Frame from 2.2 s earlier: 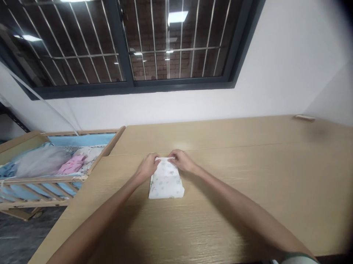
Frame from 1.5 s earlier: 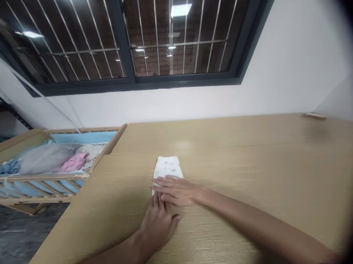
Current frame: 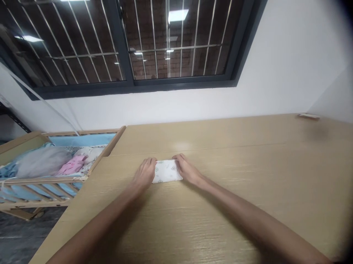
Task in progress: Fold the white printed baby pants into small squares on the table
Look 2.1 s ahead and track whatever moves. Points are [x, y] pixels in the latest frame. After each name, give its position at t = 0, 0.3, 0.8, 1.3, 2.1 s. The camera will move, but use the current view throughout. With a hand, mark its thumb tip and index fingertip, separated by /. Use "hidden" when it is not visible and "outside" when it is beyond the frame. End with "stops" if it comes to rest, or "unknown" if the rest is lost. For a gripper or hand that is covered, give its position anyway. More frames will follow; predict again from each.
white printed baby pants: [167, 171] [168, 170] [166, 170] [166, 170] [167, 180]
left hand: [153, 165]/[157, 165] [159, 163]/[157, 158] [168, 181]/[162, 164] [165, 184]/[160, 167] [163, 186]/[158, 173]
right hand: [177, 163]/[172, 160] [175, 160]/[172, 157] [170, 175]/[166, 163] [175, 183]/[170, 165] [166, 166]/[165, 157]

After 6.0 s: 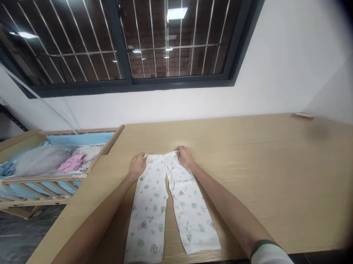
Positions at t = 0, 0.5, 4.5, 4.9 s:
white printed baby pants: [164, 194] [165, 188] [158, 201] [159, 187]
left hand: [145, 156]/[145, 157] [155, 155]/[154, 151] [144, 240]/[152, 235] [149, 164]/[150, 166]
right hand: [178, 152]/[175, 151] [178, 148]/[177, 147] [173, 242]/[167, 240] [163, 163]/[163, 162]

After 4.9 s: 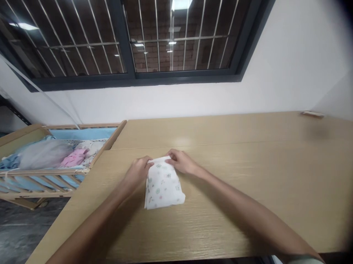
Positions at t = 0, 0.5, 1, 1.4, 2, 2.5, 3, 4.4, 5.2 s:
white printed baby pants: [163, 184] [163, 181] [163, 181] [163, 181] [163, 174] [161, 168] [160, 166] [161, 162] [162, 168]
left hand: [152, 161]/[154, 163] [171, 207]/[166, 199] [171, 215]/[164, 196] [163, 213]/[165, 202] [153, 187]/[154, 189] [150, 162]/[150, 160] [169, 179]/[163, 160] [153, 165]/[154, 162] [173, 198]/[172, 193]
right hand: [167, 160]/[166, 159] [154, 187]/[145, 176] [154, 182]/[146, 171] [159, 167]/[152, 156] [176, 185]/[171, 184] [170, 158]/[170, 156] [162, 176]/[158, 161] [169, 156]/[168, 146] [156, 185]/[145, 180]

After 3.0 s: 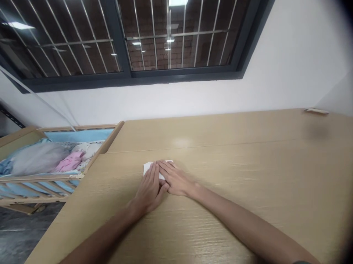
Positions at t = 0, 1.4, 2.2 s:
left hand: [167, 185]/[161, 165] [150, 171]/[151, 167] [172, 207]/[171, 201]
right hand: [160, 182]/[156, 165] [168, 161]/[166, 150] [153, 193]/[141, 187]

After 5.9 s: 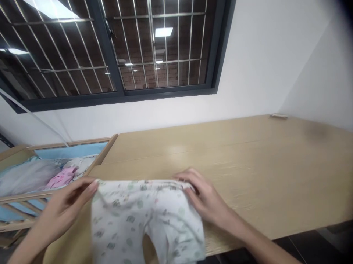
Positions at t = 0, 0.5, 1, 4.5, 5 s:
white printed baby pants: [147, 221] [158, 197] [157, 191] [150, 198] [152, 201]
left hand: [103, 180]/[105, 182] [137, 156]/[139, 159] [151, 157]/[150, 157] unknown
right hand: [184, 186]/[172, 178] [172, 153]/[169, 152] [170, 153]/[171, 151] [143, 163]/[140, 155] [159, 248]/[154, 244]

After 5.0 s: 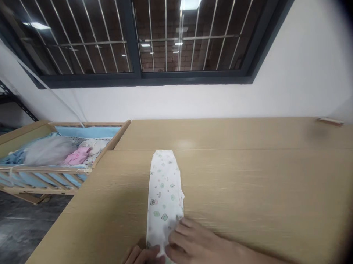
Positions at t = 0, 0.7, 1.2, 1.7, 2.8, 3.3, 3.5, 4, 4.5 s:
white printed baby pants: [165, 199] [168, 191] [169, 182] [167, 179] [167, 179] [164, 170] [163, 164] stops
right hand: [175, 263]/[167, 255] [175, 182]/[165, 178] [171, 160]/[167, 157] [152, 200]/[143, 188] [170, 171]/[166, 162] [175, 171]/[171, 168] [173, 159]/[173, 156] [169, 164]/[166, 153] [169, 170]/[165, 158]

